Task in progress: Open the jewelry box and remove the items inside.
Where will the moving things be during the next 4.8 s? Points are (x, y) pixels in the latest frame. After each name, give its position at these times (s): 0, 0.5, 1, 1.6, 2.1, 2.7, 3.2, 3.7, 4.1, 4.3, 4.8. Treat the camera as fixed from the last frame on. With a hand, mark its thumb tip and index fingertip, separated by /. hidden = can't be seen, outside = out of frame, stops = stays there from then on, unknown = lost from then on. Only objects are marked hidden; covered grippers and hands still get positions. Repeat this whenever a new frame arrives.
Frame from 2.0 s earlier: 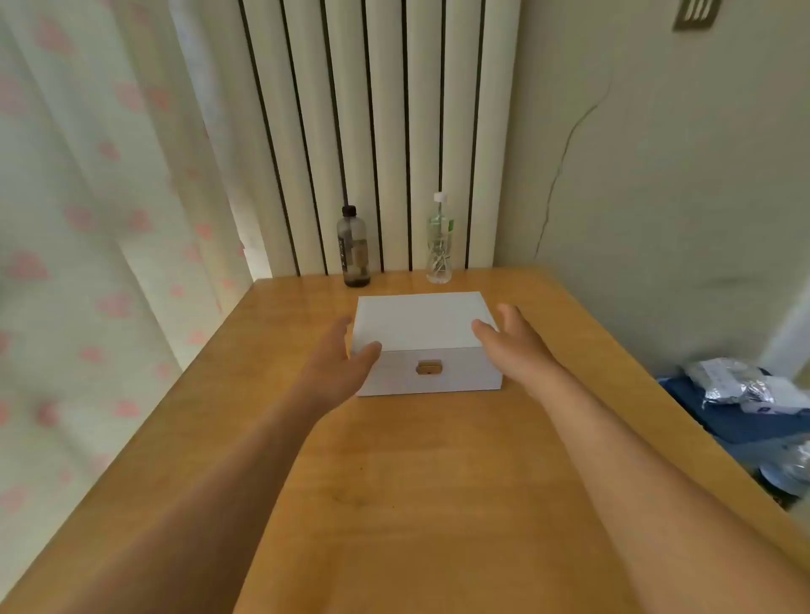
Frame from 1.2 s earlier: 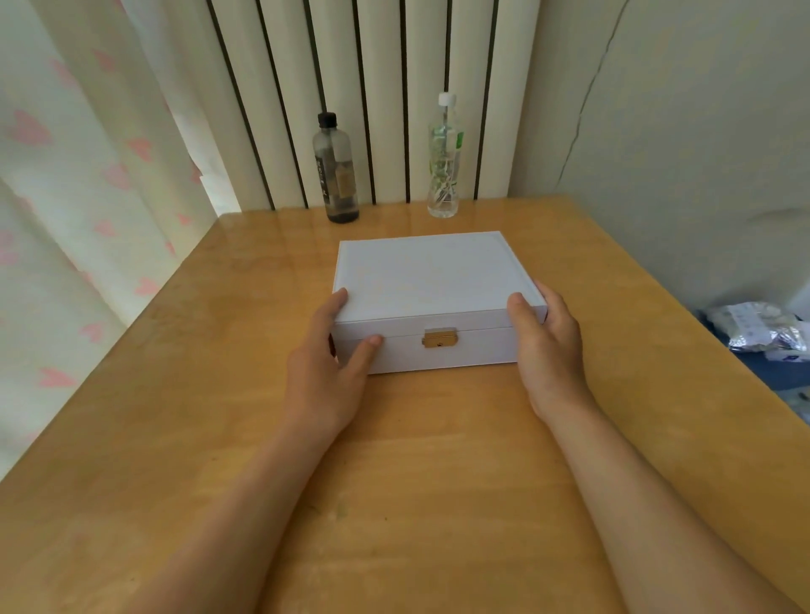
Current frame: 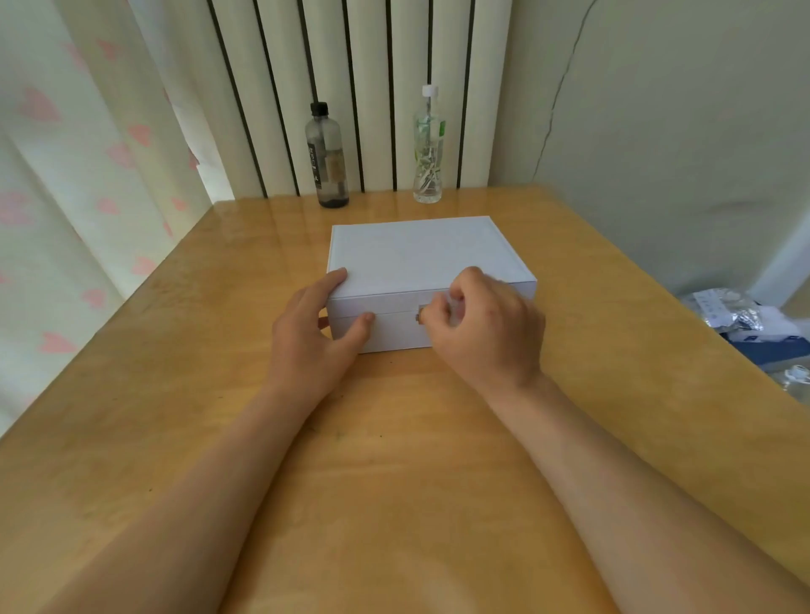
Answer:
white jewelry box: (428, 281) (426, 284) (428, 282) (430, 284) (426, 265) (422, 252) (420, 254) (412, 268) (407, 299) stops
left hand: (366, 315)/(342, 269) (366, 315)/(343, 268) (366, 310)/(340, 265) (364, 295)/(320, 256) (332, 250)/(321, 197) (340, 189)/(324, 157) (348, 222)/(345, 221) (335, 239)/(354, 247) (323, 264)/(331, 271) (323, 256)/(312, 263) (427, 350)/(400, 269)
right hand: (448, 293)/(463, 302) (418, 306)/(463, 309) (422, 311)/(455, 311) (530, 278)/(534, 279) (519, 239)/(521, 193) (483, 191)/(484, 151) (481, 221)/(469, 217) (481, 249)/(461, 232) (484, 277)/(464, 257) (483, 280)/(466, 266) (453, 302)/(430, 277)

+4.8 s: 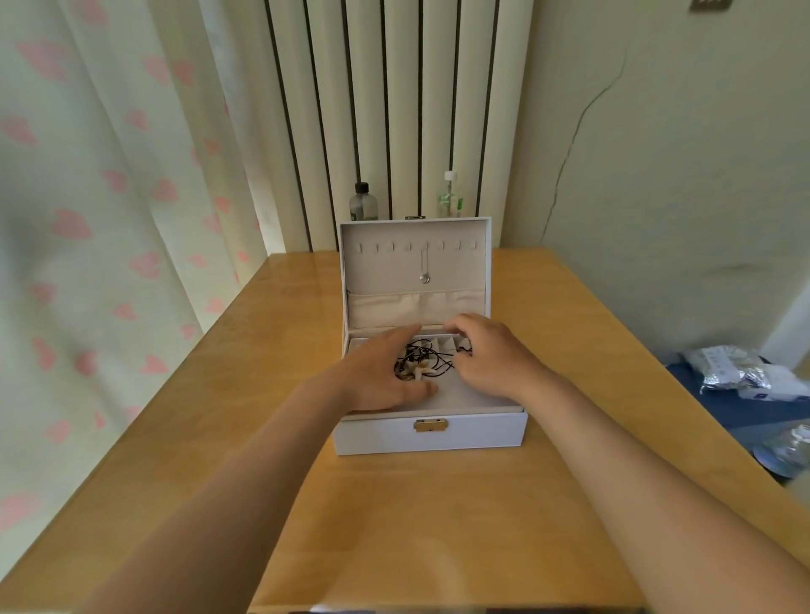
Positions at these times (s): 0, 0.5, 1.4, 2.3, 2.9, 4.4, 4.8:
white jewelry box: (424, 339) (424, 339) (424, 339) (424, 339) (424, 339) (424, 293) (421, 290)
tangled bunch of necklaces: (421, 361) (433, 362) (420, 310) (420, 423) (414, 468) stops
left hand: (437, 383)/(419, 321) (430, 360)/(430, 354) (410, 287)/(413, 286) (423, 401)/(424, 402) (394, 406)/(412, 407) (363, 331)/(383, 322) (372, 322)/(352, 300)
right hand: (458, 348)/(442, 328) (477, 345)/(461, 324) (486, 316)/(465, 306) (482, 370)/(448, 371) (495, 363)/(473, 354) (492, 322)/(475, 320) (446, 301)/(443, 282)

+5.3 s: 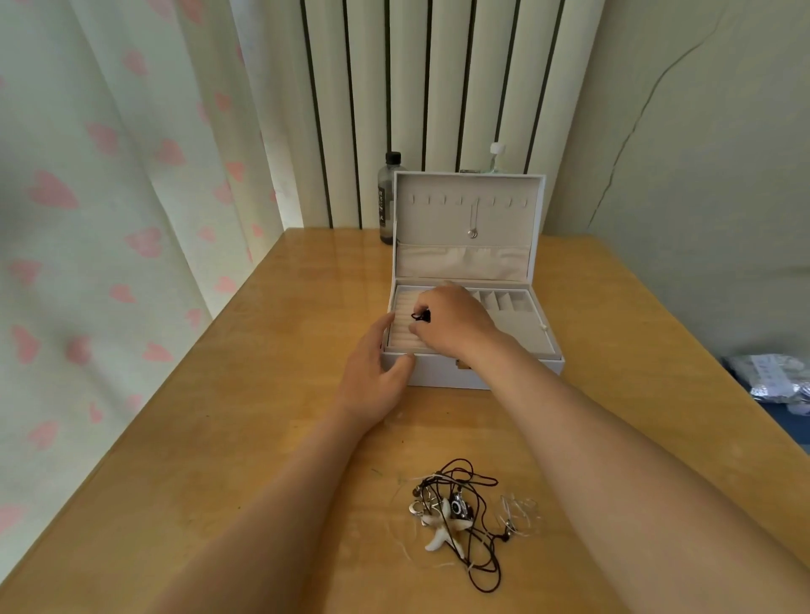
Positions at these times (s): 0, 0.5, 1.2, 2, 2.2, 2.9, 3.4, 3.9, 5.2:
black cord necklace with dark pendant: (421, 315) (435, 341) (473, 345) (509, 349) (494, 438) (485, 484) stops
left hand: (411, 355)/(393, 315) (395, 340)/(397, 315) (387, 385)/(376, 361) (436, 369)/(441, 377) (434, 412)/(442, 423) (411, 415)/(417, 428) (406, 357)/(416, 355) (440, 319)/(441, 307) (455, 317)/(450, 306)
right hand: (415, 323)/(420, 323) (432, 347)/(427, 335) (474, 338)/(465, 324) (531, 340)/(523, 318) (513, 438)/(501, 412) (528, 427)/(496, 422) (560, 347)/(539, 336) (527, 320)/(510, 314) (527, 308)/(512, 311)

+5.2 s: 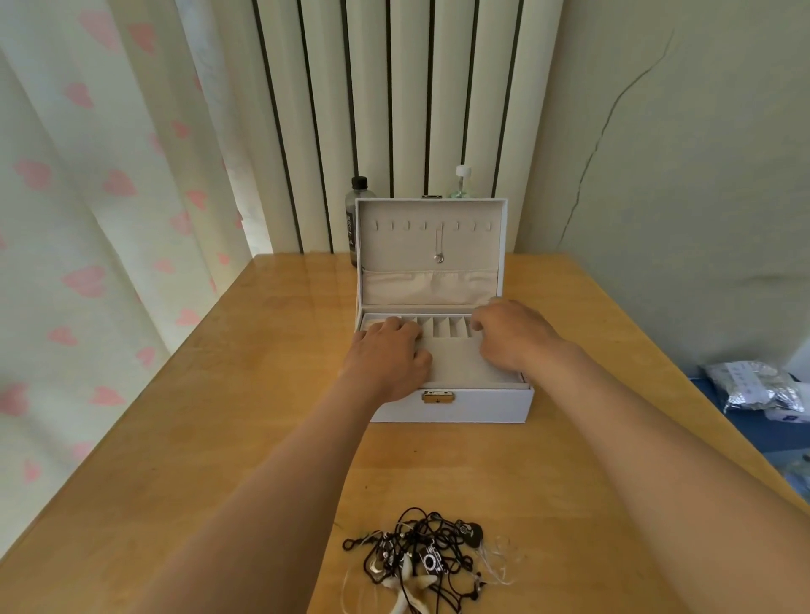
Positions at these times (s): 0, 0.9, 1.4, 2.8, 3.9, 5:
jewelry tray with cover flap: (439, 349) (440, 350) (440, 349) (420, 329) (200, 414) (218, 399)
left hand: (422, 347)/(417, 334) (422, 347)/(418, 333) (447, 349)/(427, 322) (365, 308)/(366, 289) (225, 465)/(202, 386) (321, 341)/(316, 315)
right hand: (496, 334)/(481, 337) (508, 329)/(500, 338) (501, 309)/(492, 310) (467, 303)/(476, 278) (271, 363)/(260, 363) (354, 325)/(344, 311)

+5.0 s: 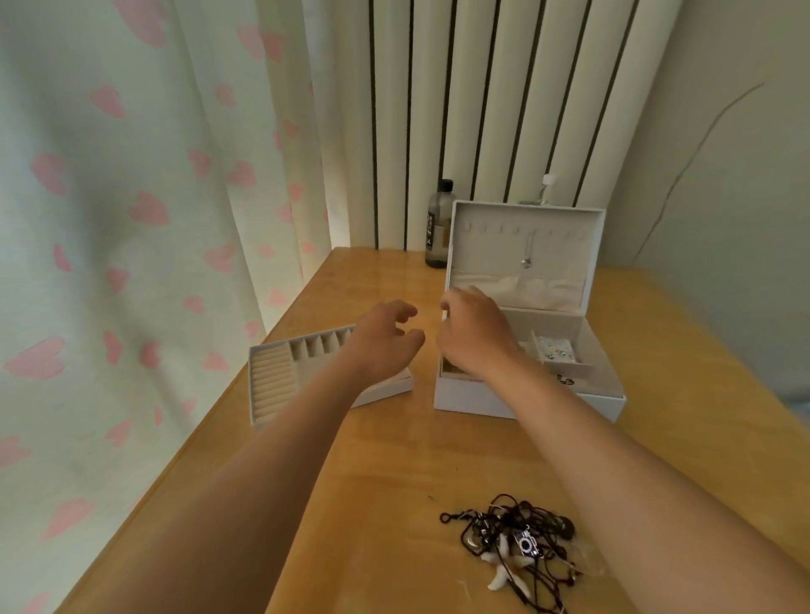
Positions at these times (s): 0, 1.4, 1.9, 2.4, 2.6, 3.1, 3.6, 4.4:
cross-shaped compartment divider: (537, 356) (515, 355) (518, 333) (527, 319) (534, 311) (540, 317) (528, 316) (544, 310)
left hand: (421, 330)/(413, 305) (470, 349)/(478, 350) (474, 325)/(479, 323) (477, 318)/(481, 317) (481, 312)/(486, 309) (492, 314)/(489, 315) (475, 320)/(475, 321) (480, 313)/(485, 313)
right hand: (452, 318)/(441, 304) (554, 363)/(557, 367) (552, 344)/(557, 344) (565, 330)/(559, 335) (569, 317)/(560, 322) (554, 308)/(547, 294) (545, 301)/(540, 312) (600, 313)/(590, 290)

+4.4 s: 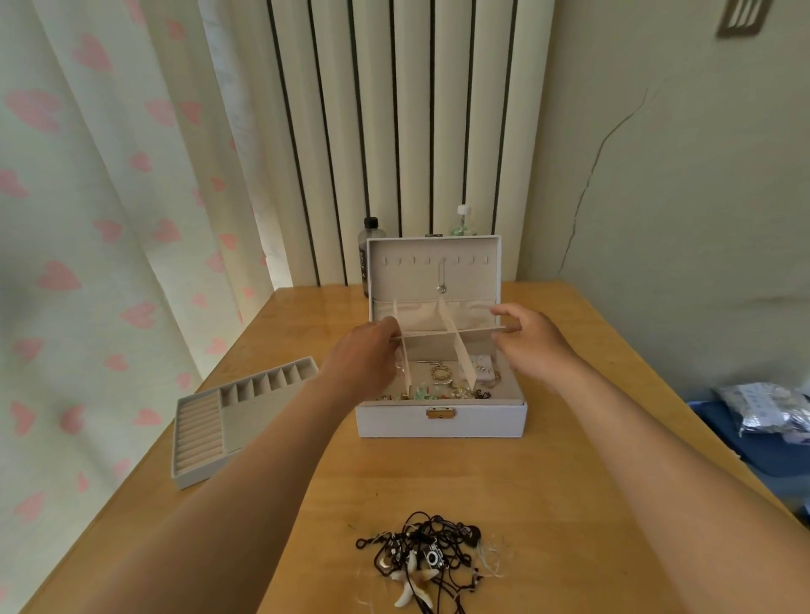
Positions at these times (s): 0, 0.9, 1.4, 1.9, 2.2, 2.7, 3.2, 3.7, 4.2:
white jewelry box: (438, 342) (438, 342) (438, 342) (438, 342) (438, 342) (437, 343) (437, 322) (442, 328) (441, 328)
cross-shaped compartment divider: (433, 334) (623, 401) (620, 418) (603, 411) stops
white earring card: (481, 368) (481, 368) (481, 368) (481, 368) (481, 368) (481, 368) (481, 368) (481, 368) (475, 385)
left hand: (391, 341)/(396, 341) (508, 365)/(515, 349) (478, 376)/(486, 361) (394, 353)/(397, 338) (364, 333)/(348, 316) (372, 308)/(392, 325) (360, 267)/(373, 296) (342, 277)/(366, 286) (345, 277)/(362, 287)
right hand: (496, 330)/(489, 309) (670, 413)/(670, 425) (658, 427)/(665, 438) (527, 352)/(524, 361) (489, 329)/(491, 333) (506, 305)/(506, 320) (516, 277)/(498, 289) (517, 292)/(513, 293) (499, 375)/(482, 355)

